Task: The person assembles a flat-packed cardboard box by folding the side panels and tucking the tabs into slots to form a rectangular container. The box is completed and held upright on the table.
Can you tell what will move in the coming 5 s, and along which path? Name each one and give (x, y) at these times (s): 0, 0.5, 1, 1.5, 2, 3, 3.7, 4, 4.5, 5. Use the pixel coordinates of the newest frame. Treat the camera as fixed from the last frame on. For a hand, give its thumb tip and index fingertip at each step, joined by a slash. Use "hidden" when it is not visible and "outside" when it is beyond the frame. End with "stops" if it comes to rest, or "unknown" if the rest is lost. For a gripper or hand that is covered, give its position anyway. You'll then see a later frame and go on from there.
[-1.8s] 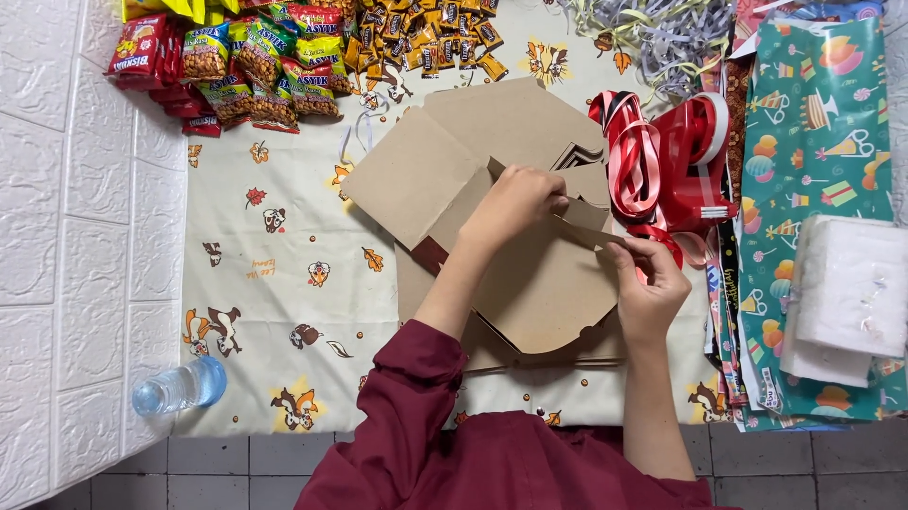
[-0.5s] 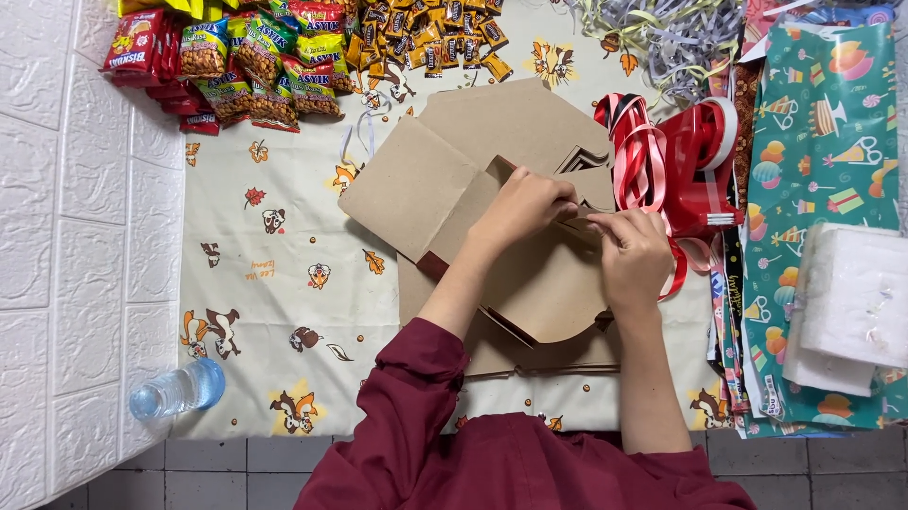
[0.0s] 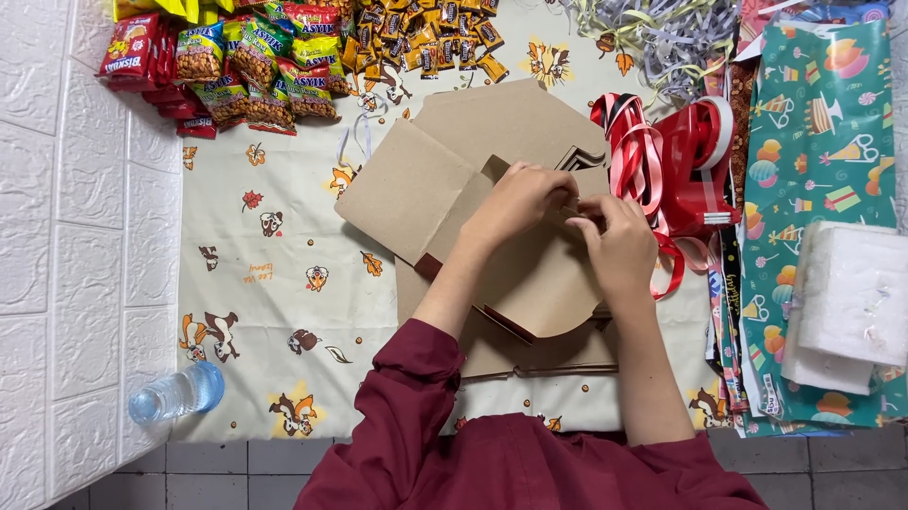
brown cardboard box with hinged lid: (494, 241) (492, 239) (501, 241) (508, 237) (512, 244) (529, 205) (526, 195) (528, 202) (540, 213) (540, 216)
left hand: (569, 196)/(571, 201) (561, 198)/(573, 205) (523, 160)/(544, 134) (436, 176)/(448, 151) (365, 223)/(370, 191) (482, 263)/(461, 213) (459, 244)/(460, 220) (473, 240)/(458, 224) (454, 235)/(460, 243) (452, 231)/(449, 245)
right hand: (569, 220)/(581, 209) (586, 218)/(588, 210) (568, 224)/(558, 202) (604, 246)/(586, 218) (643, 286)/(626, 252) (591, 253)/(599, 219) (581, 245)/(581, 219) (579, 204)/(575, 177) (492, 179)/(482, 183) (470, 210)/(476, 221)

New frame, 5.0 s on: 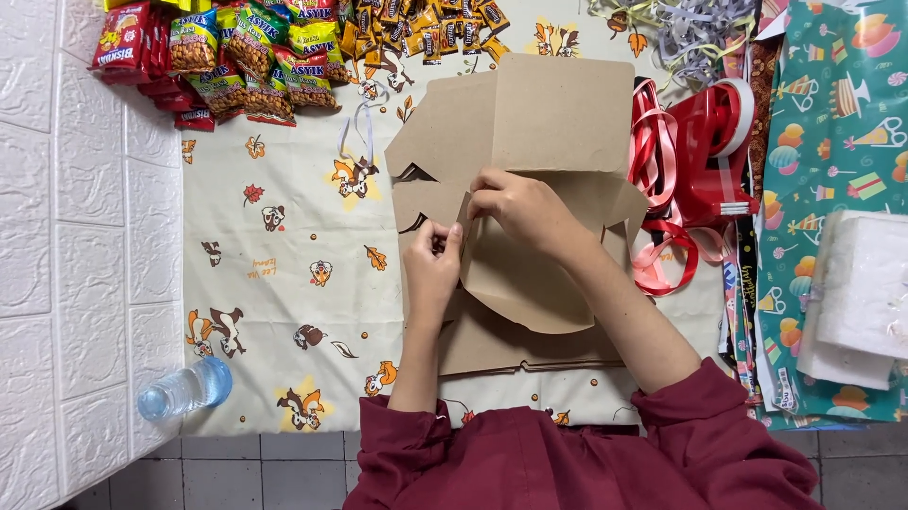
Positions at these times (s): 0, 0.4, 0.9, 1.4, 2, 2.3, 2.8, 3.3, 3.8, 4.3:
brown cardboard box with hinged lid: (548, 210) (546, 211) (543, 213) (543, 214) (545, 215) (546, 211) (525, 211) (501, 199) (518, 257) (511, 259)
left hand: (457, 226)/(454, 240) (457, 227)/(457, 241) (451, 225)/(455, 244) (451, 227)/(454, 239) (462, 226)/(472, 225) (470, 231)/(471, 220) (449, 232)/(453, 220) (447, 256)/(436, 207) (444, 227)/(443, 198) (504, 193)/(510, 178)
right hand: (475, 206)/(481, 217) (473, 212)/(481, 216) (476, 232)/(477, 233) (471, 240)/(474, 238) (507, 247)/(475, 233) (522, 250)/(498, 221) (624, 237)/(653, 188) (594, 251)/(596, 216) (633, 218)/(607, 206) (611, 204)/(588, 193)

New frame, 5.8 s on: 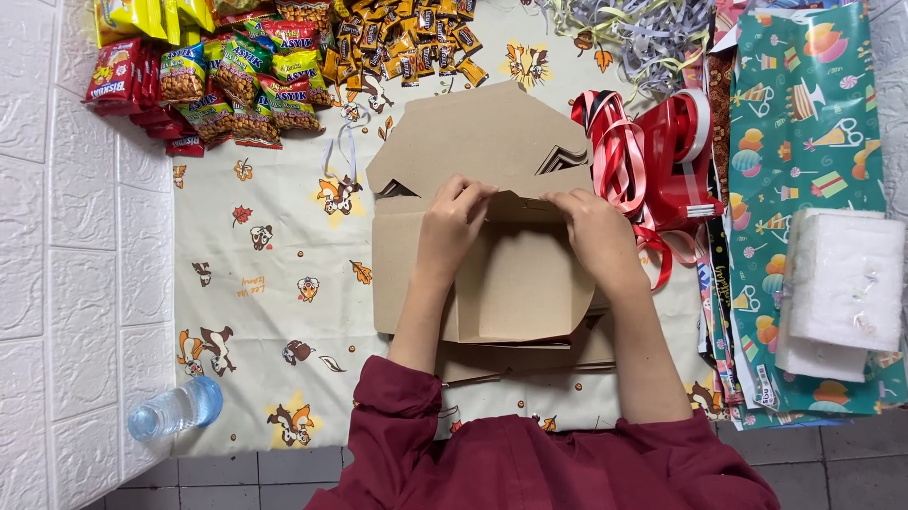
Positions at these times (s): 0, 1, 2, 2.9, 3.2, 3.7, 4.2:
left hand: (485, 199)/(493, 194) (497, 201)/(494, 198) (506, 206)/(508, 201) (508, 216)/(507, 209) (509, 215)/(508, 208) (511, 203)/(516, 197) (512, 210)/(507, 211)
right hand: (571, 211)/(546, 204) (562, 215)/(548, 209) (541, 222)/(535, 202) (545, 218)/(533, 202) (566, 217)/(553, 199) (578, 215)/(558, 214) (578, 214)/(558, 213)

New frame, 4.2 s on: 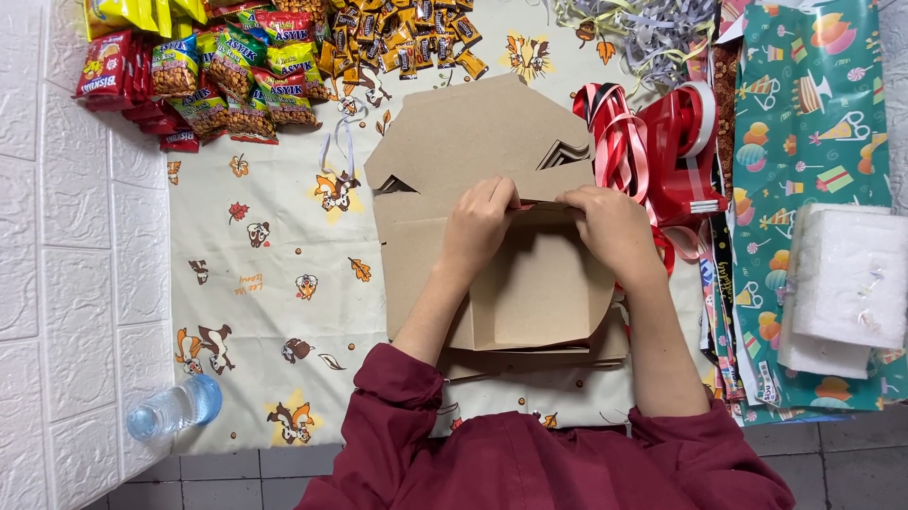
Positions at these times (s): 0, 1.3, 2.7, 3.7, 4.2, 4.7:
brown cardboard box with hinged lid: (504, 275) (498, 284) (501, 287) (497, 194) stops
left hand: (513, 206)/(508, 207) (510, 219)/(510, 206) (523, 224)/(521, 217) (445, 209)/(424, 168) (442, 225)/(428, 178) (445, 225)/(428, 175)
right hand: (580, 210)/(559, 209) (570, 220)/(551, 218) (557, 227)/(546, 226) (549, 222)/(567, 178) (582, 194)/(585, 164) (566, 195)/(564, 156)

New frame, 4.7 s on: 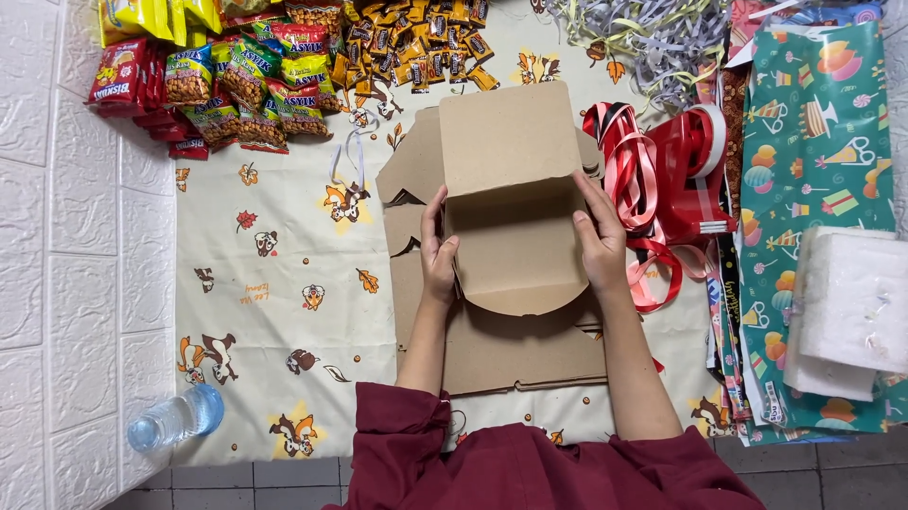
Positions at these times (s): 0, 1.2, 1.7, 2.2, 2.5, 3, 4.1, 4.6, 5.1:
brown cardboard box with hinged lid: (514, 207) (508, 229) (504, 236) (510, 233) (509, 233) (524, 214) (515, 219) stops
left hand: (455, 240)/(440, 190) (462, 218)/(458, 201) (488, 212)/(486, 215) (445, 203)/(446, 190) (424, 245)/(420, 215) (455, 240)/(443, 184) (431, 212)/(426, 219) (386, 245)/(405, 235) (481, 323)/(469, 300)
right hand: (577, 213)/(577, 175) (513, 204)/(497, 191) (516, 199)/(507, 209) (563, 187)/(558, 173) (613, 194)/(587, 175) (620, 206)/(601, 181) (373, 480)/(336, 486) (485, 452)/(475, 433) (580, 306)/(576, 297)

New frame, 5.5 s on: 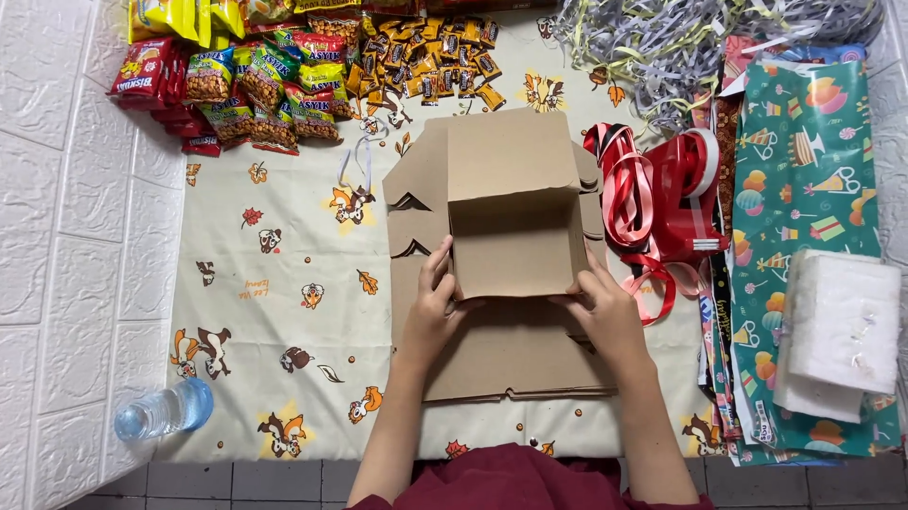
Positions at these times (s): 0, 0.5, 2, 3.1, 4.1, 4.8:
left hand: (487, 301)/(455, 301) (478, 304)/(453, 301) (568, 343)/(580, 336) (439, 206)/(439, 183) (422, 203)/(428, 183) (416, 198)/(412, 186)
right hand: (557, 296)/(577, 298) (560, 304)/(575, 301) (576, 194)/(585, 169) (512, 199)/(504, 195) (589, 218)/(574, 193) (613, 214)/(596, 182)

